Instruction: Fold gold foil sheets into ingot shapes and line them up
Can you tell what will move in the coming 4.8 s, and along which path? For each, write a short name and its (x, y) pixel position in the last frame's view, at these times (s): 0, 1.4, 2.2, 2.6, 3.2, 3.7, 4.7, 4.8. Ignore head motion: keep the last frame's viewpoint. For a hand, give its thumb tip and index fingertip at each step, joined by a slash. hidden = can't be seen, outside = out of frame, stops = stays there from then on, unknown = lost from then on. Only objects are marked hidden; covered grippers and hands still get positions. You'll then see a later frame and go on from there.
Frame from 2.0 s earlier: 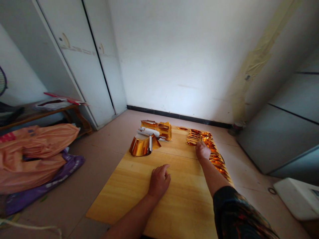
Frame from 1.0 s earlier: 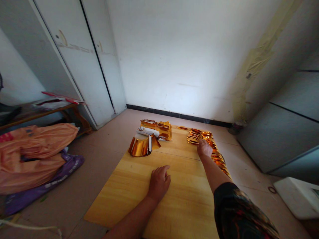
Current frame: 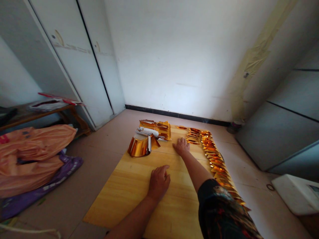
gold foil sheet with white back: (140, 147) (140, 147) (140, 147) (140, 147) (140, 145) (141, 146) (171, 170) (171, 176)
left hand: (166, 175)/(169, 167) (166, 175)/(169, 168) (165, 174)/(168, 167) (153, 166)/(154, 163) (146, 151)/(147, 150) (146, 150)/(145, 154) (174, 182)/(171, 176) (178, 192)/(176, 187)
right hand: (174, 143)/(178, 139) (186, 143)/(188, 145) (176, 152)/(177, 154) (174, 175)/(173, 178) (174, 176)/(174, 180) (174, 176)/(173, 179) (181, 170)/(180, 168) (180, 169)/(181, 164)

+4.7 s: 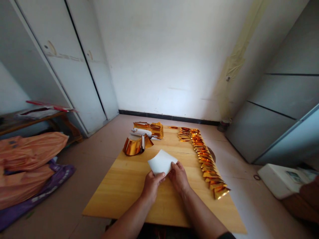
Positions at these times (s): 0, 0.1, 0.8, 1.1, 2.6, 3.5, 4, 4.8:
gold foil sheet with white back: (162, 163) (163, 168) (167, 180) (167, 180) (166, 170) (163, 168) stops
left hand: (165, 173)/(163, 169) (170, 181)/(168, 179) (153, 193)/(163, 182) (154, 186)/(161, 185) (159, 172)/(164, 170) (157, 170)/(160, 168) (157, 170)/(159, 170) (157, 167)/(159, 168)

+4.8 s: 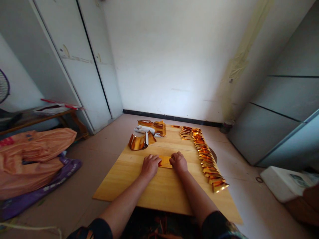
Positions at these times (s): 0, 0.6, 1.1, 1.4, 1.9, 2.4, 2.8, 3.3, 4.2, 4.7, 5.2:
left hand: (159, 162)/(161, 163) (158, 163)/(162, 161) (158, 164)/(161, 161) (158, 165)/(162, 160) (155, 165)/(161, 160) (158, 167)/(161, 160) (159, 168)/(162, 160) (156, 162)/(159, 161) (157, 159)/(157, 153) (156, 159)/(158, 153) (157, 159)/(159, 161)
right hand: (172, 159)/(171, 159) (167, 164)/(164, 165) (161, 165)/(165, 164) (162, 166)/(165, 164) (175, 168)/(171, 166) (170, 169)/(168, 165) (169, 166)/(168, 168) (169, 166)/(168, 165) (171, 160)/(171, 157) (171, 160)/(170, 159) (169, 159)/(167, 160)

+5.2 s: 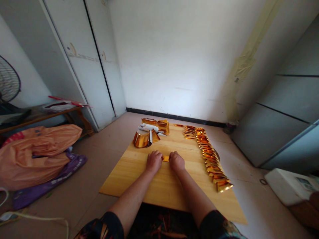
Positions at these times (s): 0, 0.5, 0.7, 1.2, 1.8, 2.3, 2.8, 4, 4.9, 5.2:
right hand: (172, 157)/(170, 158) (165, 159)/(170, 157) (169, 160)/(171, 159) (176, 161)/(174, 159) (176, 158)/(174, 157) (177, 159)/(174, 158) (177, 159)/(174, 160) (175, 160)/(175, 163) (175, 159)/(174, 159) (173, 161)/(171, 161)

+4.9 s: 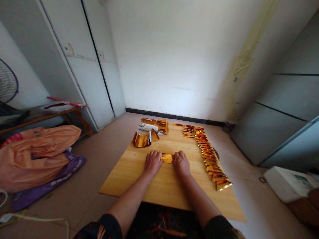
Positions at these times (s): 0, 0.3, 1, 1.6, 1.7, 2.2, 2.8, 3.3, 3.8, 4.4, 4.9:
gold foil sheet with white back: (167, 158) (167, 158) (167, 158) (167, 158) (167, 158) (167, 159) (168, 160) (168, 161) (168, 162) (167, 165) (169, 165)
left hand: (162, 159)/(161, 158) (162, 159)/(163, 161) (162, 161)/(163, 161) (159, 160)/(164, 160) (158, 161)/(164, 160) (158, 164)/(162, 164) (160, 165)/(163, 161) (161, 165)/(163, 160) (162, 165)/(163, 164) (160, 175)/(164, 168) (164, 167)/(163, 170)
right hand: (174, 159)/(174, 158) (173, 160)/(170, 160) (169, 162)/(172, 160) (178, 162)/(174, 160) (178, 162)/(174, 160) (177, 163)/(174, 163) (175, 166)/(175, 155) (173, 166)/(174, 163) (176, 168)/(174, 166) (178, 170)/(174, 171) (179, 164)/(175, 155)

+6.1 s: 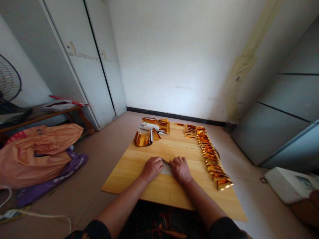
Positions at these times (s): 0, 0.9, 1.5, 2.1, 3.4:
left hand: (162, 164)/(161, 167) (163, 166)/(167, 167) (163, 171)/(168, 168) (168, 169)/(166, 174) (164, 176)/(168, 175)
right hand: (171, 165)/(170, 165) (178, 172)/(176, 172) (174, 174)/(173, 173) (174, 175)/(173, 172) (173, 169)/(172, 170)

